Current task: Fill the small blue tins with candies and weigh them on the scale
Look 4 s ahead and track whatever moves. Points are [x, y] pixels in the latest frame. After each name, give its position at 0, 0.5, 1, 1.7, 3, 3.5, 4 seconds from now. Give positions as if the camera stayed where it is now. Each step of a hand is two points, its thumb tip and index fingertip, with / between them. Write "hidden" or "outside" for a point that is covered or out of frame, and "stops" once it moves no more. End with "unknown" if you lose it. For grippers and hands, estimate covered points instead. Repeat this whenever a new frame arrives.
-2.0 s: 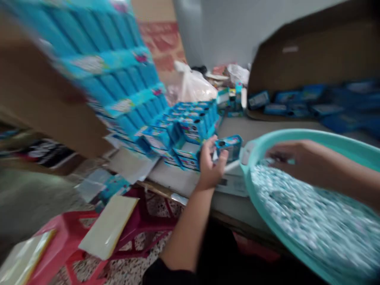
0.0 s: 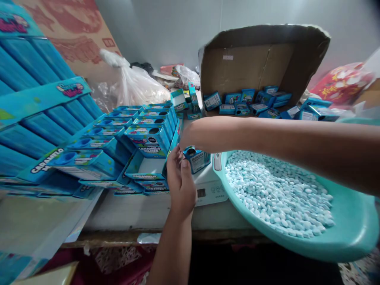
small blue candy tin: [197, 159] [197, 159] [197, 159] [197, 159] [197, 159] [199, 153] [221, 137]
pinch of blue-white candies: [205, 141] [215, 138] [224, 135] hidden hidden hidden hidden
left hand: [184, 160]/[180, 146] [184, 159]/[178, 146] [186, 160]/[181, 146] [176, 179]/[169, 162] [195, 163]/[182, 151] [202, 160]/[182, 146] [219, 151]/[238, 135]
right hand: [195, 146]/[184, 153] [195, 143]/[189, 149] [222, 138]/[212, 141] [192, 146]/[181, 150] [254, 184]/[249, 178] stops

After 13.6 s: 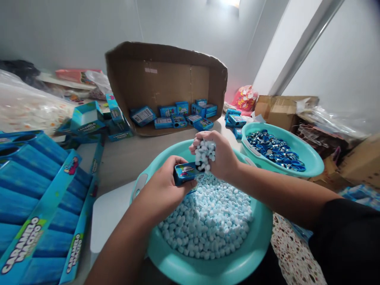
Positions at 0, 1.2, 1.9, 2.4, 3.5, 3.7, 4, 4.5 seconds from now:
small blue candy tin: [188, 173] [191, 170] [180, 160] [175, 162] [195, 181] [196, 179] [194, 178] [190, 174]
handful of blue-white candies: hidden hidden hidden hidden [211, 153] [213, 153] [210, 158] [202, 162]
left hand: [197, 179]/[188, 166] [196, 181]/[188, 164] [185, 173]/[171, 155] [183, 169]/[170, 155] [195, 190]/[197, 175] [195, 189]/[197, 173] [196, 187]/[196, 169] [197, 182]/[193, 169]
right hand: [203, 134]/[199, 136] [179, 144]/[182, 149] unknown

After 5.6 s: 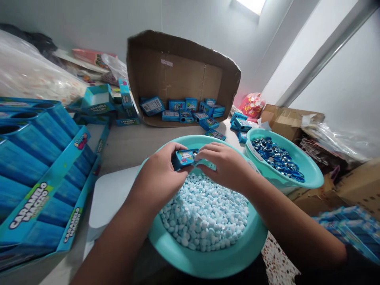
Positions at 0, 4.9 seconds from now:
small blue candy tin: [186, 159] [110, 195]
left hand: [191, 166]/[188, 151] [134, 258]/outside

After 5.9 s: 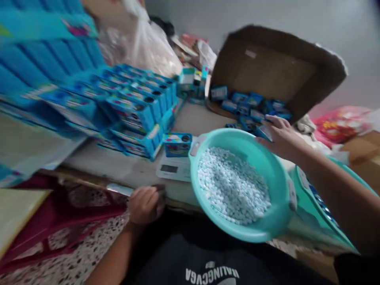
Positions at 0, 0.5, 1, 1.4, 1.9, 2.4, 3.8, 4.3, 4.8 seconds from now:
small blue candy tin: [178, 145] [178, 145] [178, 145] [202, 131] [196, 135] [177, 137] [178, 133] [175, 138] hidden
left hand: [160, 195]/[163, 196] [160, 196]/[165, 194] [181, 149]/[183, 115] [208, 152]/[223, 146] [202, 142]/[210, 126] [176, 141]/[184, 126] [177, 134]/[185, 123] [181, 141]/[187, 129] unknown

